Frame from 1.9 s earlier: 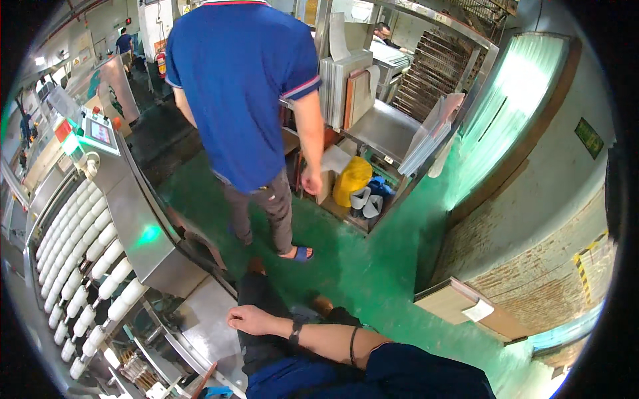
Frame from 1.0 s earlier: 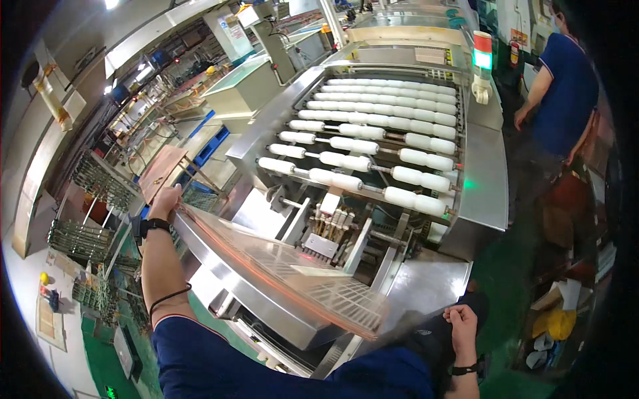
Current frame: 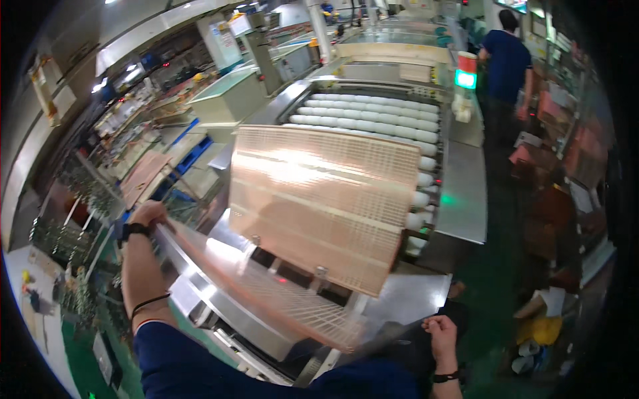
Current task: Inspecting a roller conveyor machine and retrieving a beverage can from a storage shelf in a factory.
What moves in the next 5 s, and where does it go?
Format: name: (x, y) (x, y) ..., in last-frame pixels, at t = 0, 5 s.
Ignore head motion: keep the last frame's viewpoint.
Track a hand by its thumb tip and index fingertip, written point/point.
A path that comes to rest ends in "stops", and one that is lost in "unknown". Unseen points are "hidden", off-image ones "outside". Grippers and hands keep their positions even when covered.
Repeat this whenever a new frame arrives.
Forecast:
left hand: (165, 214)/(161, 217) (167, 203)/(167, 202)
right hand: (432, 321)/(429, 322) (406, 320)/(407, 317)

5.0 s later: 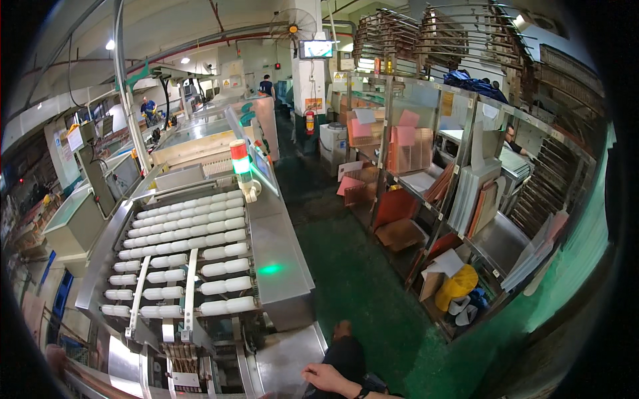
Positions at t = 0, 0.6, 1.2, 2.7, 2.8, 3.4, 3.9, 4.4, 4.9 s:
right hand: (303, 375)/(304, 372) (306, 374)/(307, 373) (307, 375)/(308, 373) (310, 373)/(312, 371) (310, 373)/(312, 371) (311, 374)/(311, 373) (317, 369)/(315, 370) stops

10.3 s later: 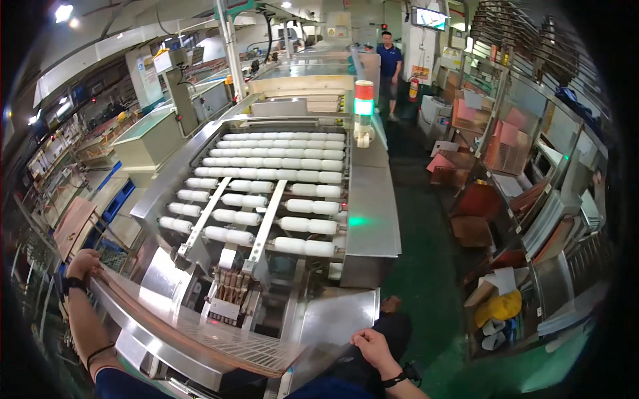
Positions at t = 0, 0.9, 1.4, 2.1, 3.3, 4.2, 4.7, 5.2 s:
left hand: (96, 263)/(99, 257) (90, 260)/(91, 261) (97, 263)/(99, 263) (96, 262)/(98, 261) (93, 253)/(94, 258) (96, 307)/(98, 304) (333, 380)/(329, 376) (489, 250)/(485, 248)
right hand: (356, 338)/(354, 339) (352, 338)/(350, 338) (356, 339)/(354, 339) (360, 336)/(357, 337) (356, 338)/(353, 339) (351, 337)/(347, 338) (437, 312)/(429, 314) (492, 266)/(487, 268)

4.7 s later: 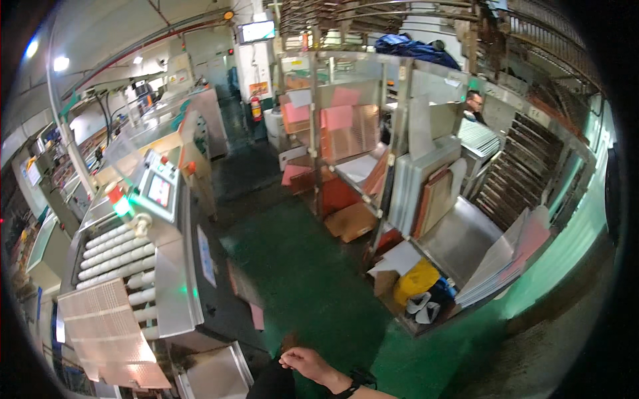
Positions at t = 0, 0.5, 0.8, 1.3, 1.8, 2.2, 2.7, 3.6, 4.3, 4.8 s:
red and gold beverage can: (305, 44) (305, 44) (305, 44) (305, 44) (305, 44) (305, 44) (310, 43) (295, 42) (284, 92) (285, 105)
left hand: outside (310, 283)/(311, 278) (288, 195)/(293, 197) (230, 105)/(235, 105) (268, 66)/(272, 66) (295, 50)/(297, 49) (308, 42)/(309, 42) (295, 40)/(296, 41) (285, 98)/(291, 99) (287, 105)/(290, 91)
right hand: (285, 357)/(281, 359) (342, 285)/(338, 287) (352, 246)/(349, 249) (336, 193)/(334, 199) (343, 177)/(344, 181) (335, 164)/(332, 169) (321, 179)/(321, 186) (318, 167)/(318, 172) (312, 168)/(315, 173) (312, 176)/(316, 181)

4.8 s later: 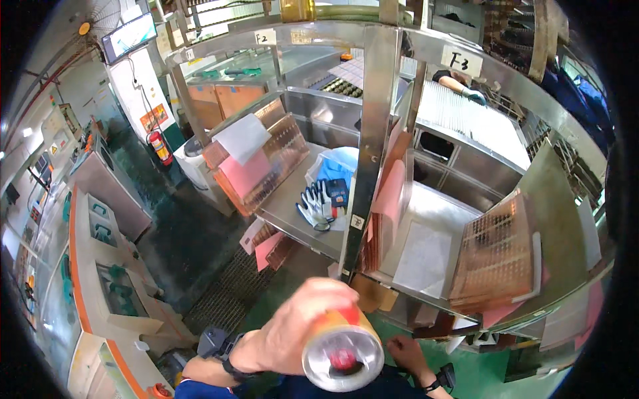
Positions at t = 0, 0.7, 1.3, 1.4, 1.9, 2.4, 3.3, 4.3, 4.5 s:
red and gold beverage can: (341, 344) (367, 372) outside outside outside hidden hidden hidden hidden
left hand: (352, 347)/(345, 300) (366, 396)/outside unknown
right hand: (388, 344)/(390, 341) (394, 339)/(398, 336) (395, 312)/(400, 306) (396, 306)/(401, 300) (399, 293)/(403, 287) (401, 284)/(405, 279) (398, 282)/(402, 277) (396, 277)/(399, 271) (395, 277)/(399, 271)

